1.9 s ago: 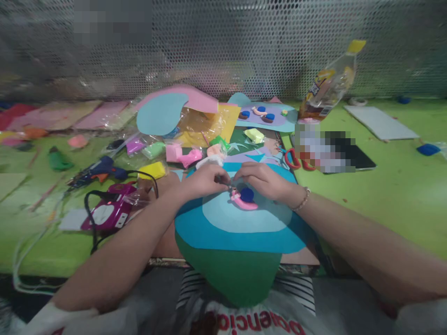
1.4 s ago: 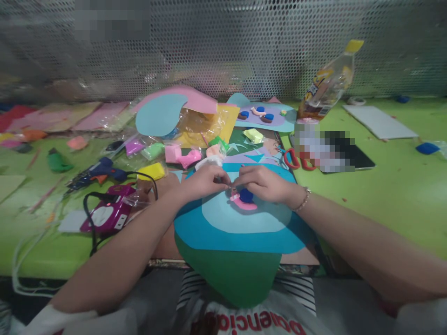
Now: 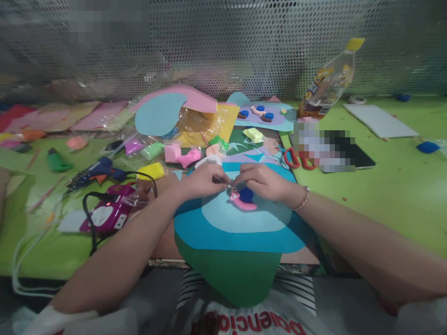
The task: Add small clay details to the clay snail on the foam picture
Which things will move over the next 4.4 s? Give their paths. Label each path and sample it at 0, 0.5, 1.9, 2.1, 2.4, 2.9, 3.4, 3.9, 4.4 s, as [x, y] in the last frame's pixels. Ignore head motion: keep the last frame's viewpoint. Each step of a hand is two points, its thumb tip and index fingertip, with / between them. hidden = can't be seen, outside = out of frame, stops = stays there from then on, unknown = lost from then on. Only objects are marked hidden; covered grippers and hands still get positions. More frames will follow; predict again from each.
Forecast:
left hand: [226, 187]/[230, 187] [220, 188]/[231, 191] [224, 194]/[228, 197] [221, 194]/[224, 196] [223, 192]/[220, 196] [227, 191]/[227, 192] stops

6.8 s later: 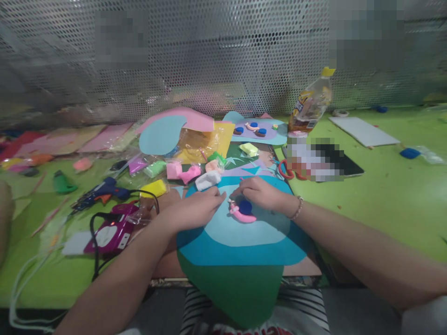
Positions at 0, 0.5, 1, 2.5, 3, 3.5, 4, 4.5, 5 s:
peach clay lump: [212, 167] [212, 167] [212, 167] [213, 170] [218, 174] [226, 180] [226, 178] [229, 181] [223, 175]
right hand: [243, 191]/[232, 201] [243, 191]/[233, 200] [244, 191]/[233, 200] [239, 184]/[228, 183] [237, 181]/[224, 179] [234, 183]/[230, 183] [236, 181]/[232, 184] [236, 183]/[236, 191] [241, 175]/[238, 177]

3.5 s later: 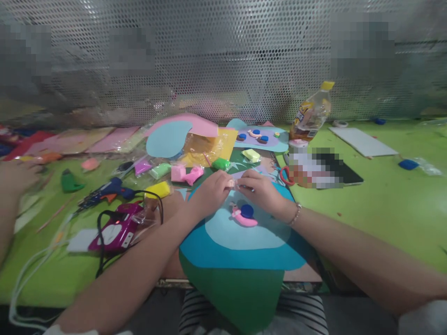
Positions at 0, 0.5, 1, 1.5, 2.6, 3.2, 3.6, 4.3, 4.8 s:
peach clay lump: [230, 183] [230, 181] [233, 185] [227, 179] [231, 183] [232, 185] [216, 175] [231, 185] [231, 183]
left hand: [230, 184]/[231, 187] [230, 184]/[227, 189] [232, 188]/[233, 188] [229, 183]/[229, 183] [233, 188]/[233, 188] [232, 188]/[232, 194] [216, 178]/[219, 183] [229, 189]/[229, 194] [232, 188]/[229, 193]
right hand: [237, 186]/[234, 186] [239, 184]/[235, 187] [239, 187]/[238, 195] [244, 180]/[241, 181] [240, 184]/[237, 187] [245, 187]/[242, 191] [247, 179]/[243, 186] [238, 186]/[237, 189] [240, 185]/[236, 187]

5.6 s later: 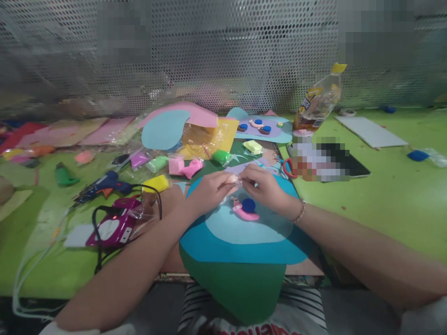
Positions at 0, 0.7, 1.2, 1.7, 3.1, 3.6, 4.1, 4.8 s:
peach clay lump: [232, 178] [217, 170] [221, 173] hidden hidden hidden hidden hidden
left hand: [234, 182]/[230, 190] [218, 172]/[219, 175] [222, 176]/[225, 168] [225, 179]/[231, 174] [227, 179]/[230, 178] stops
right hand: [242, 179]/[238, 184] [242, 168]/[243, 182] [235, 181]/[247, 194] [238, 191]/[236, 195] [240, 193]/[235, 199] stops

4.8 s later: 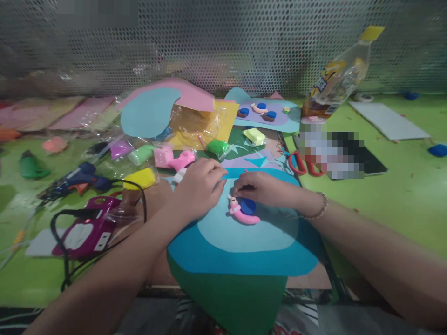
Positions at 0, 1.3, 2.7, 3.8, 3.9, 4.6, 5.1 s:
peach clay lump: hidden hidden [215, 167] hidden hidden [215, 176] [214, 175]
white clay lump: [180, 175] [180, 175] [180, 175] [180, 175] [180, 175] [190, 181] [196, 185]
left hand: [224, 180]/[229, 176] [218, 181]/[229, 182] [225, 192]/[235, 198] [222, 188]/[232, 195] [221, 187]/[232, 193] [211, 180]/[223, 171] [204, 193]/[198, 175]
right hand: [238, 193]/[234, 200] [245, 188]/[232, 197] [251, 189]/[240, 202] [248, 188]/[237, 198] [248, 188]/[235, 199] [248, 186]/[234, 194] [247, 180]/[234, 187]

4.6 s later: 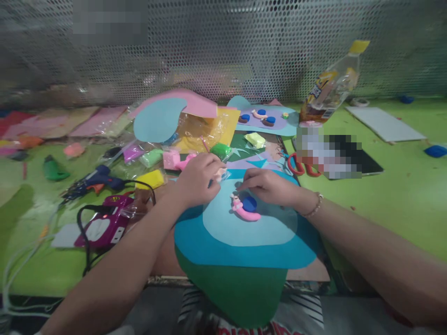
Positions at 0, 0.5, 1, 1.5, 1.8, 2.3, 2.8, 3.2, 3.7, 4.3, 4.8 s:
white clay lump: [197, 180] [201, 183] [207, 179] [226, 188] [229, 188] [214, 175] [227, 187] [218, 180] [214, 178] stops
thin pink sculpting tool: hidden hidden hidden hidden hidden [250, 175] [255, 177] [259, 179] [248, 178] hidden hidden
left hand: [215, 180]/[226, 172] [208, 193]/[203, 175] [209, 181]/[203, 182] [242, 201]/[225, 185] [240, 195]/[228, 186] [225, 175]/[219, 172] [243, 197]/[233, 183] [238, 187]/[225, 177] [230, 182]/[218, 175] [224, 179]/[212, 175] [225, 180]/[214, 176]
right hand: [249, 186]/[236, 193] [248, 180]/[236, 186] [243, 179]/[229, 180] [233, 190]/[231, 190] [234, 188]/[238, 192] [246, 162]/[241, 156] [232, 183]/[233, 188] [250, 157]/[249, 161] [239, 171]/[241, 171] [237, 179]/[243, 182] [241, 191]/[236, 193]

